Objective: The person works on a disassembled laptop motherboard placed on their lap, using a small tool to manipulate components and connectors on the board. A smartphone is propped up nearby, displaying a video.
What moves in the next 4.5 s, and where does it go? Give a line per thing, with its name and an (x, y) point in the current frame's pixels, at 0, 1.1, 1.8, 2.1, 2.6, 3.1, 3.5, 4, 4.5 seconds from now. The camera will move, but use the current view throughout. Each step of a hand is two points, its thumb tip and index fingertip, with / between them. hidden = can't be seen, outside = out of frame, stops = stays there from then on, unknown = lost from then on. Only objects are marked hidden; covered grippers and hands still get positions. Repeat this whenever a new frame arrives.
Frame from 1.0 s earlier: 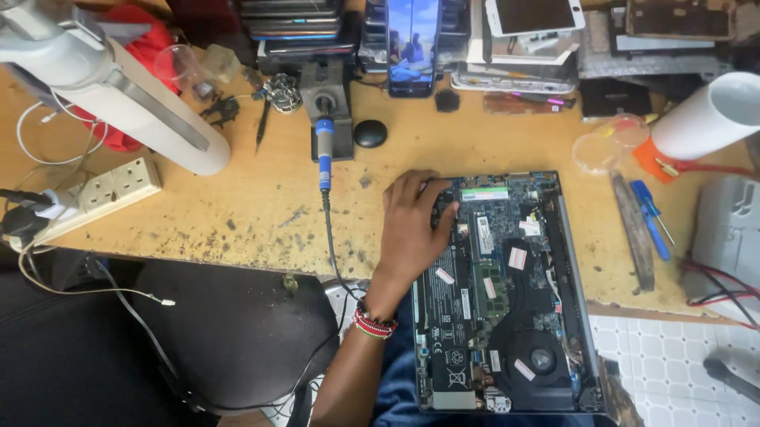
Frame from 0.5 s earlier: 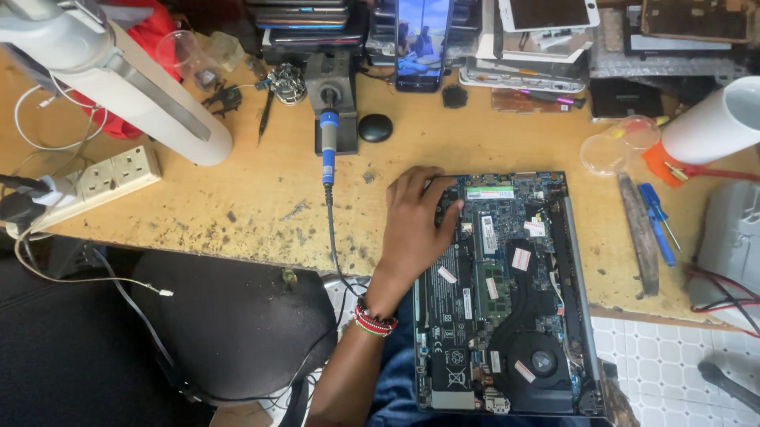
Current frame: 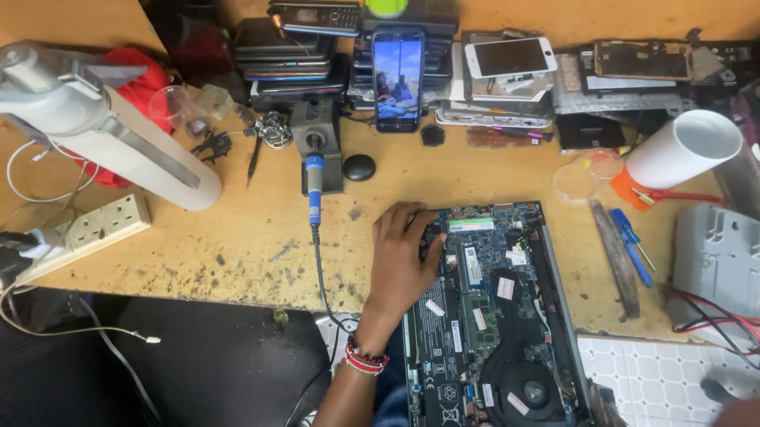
thin black tweezers: hidden (626, 285) (596, 274) (577, 257) hidden hidden hidden hidden hidden
left hand: (444, 236)/(438, 216) (445, 246)/(442, 222) (448, 246)/(444, 223) (449, 249)/(443, 226) (447, 252)/(442, 230) (447, 251)/(440, 234) stops

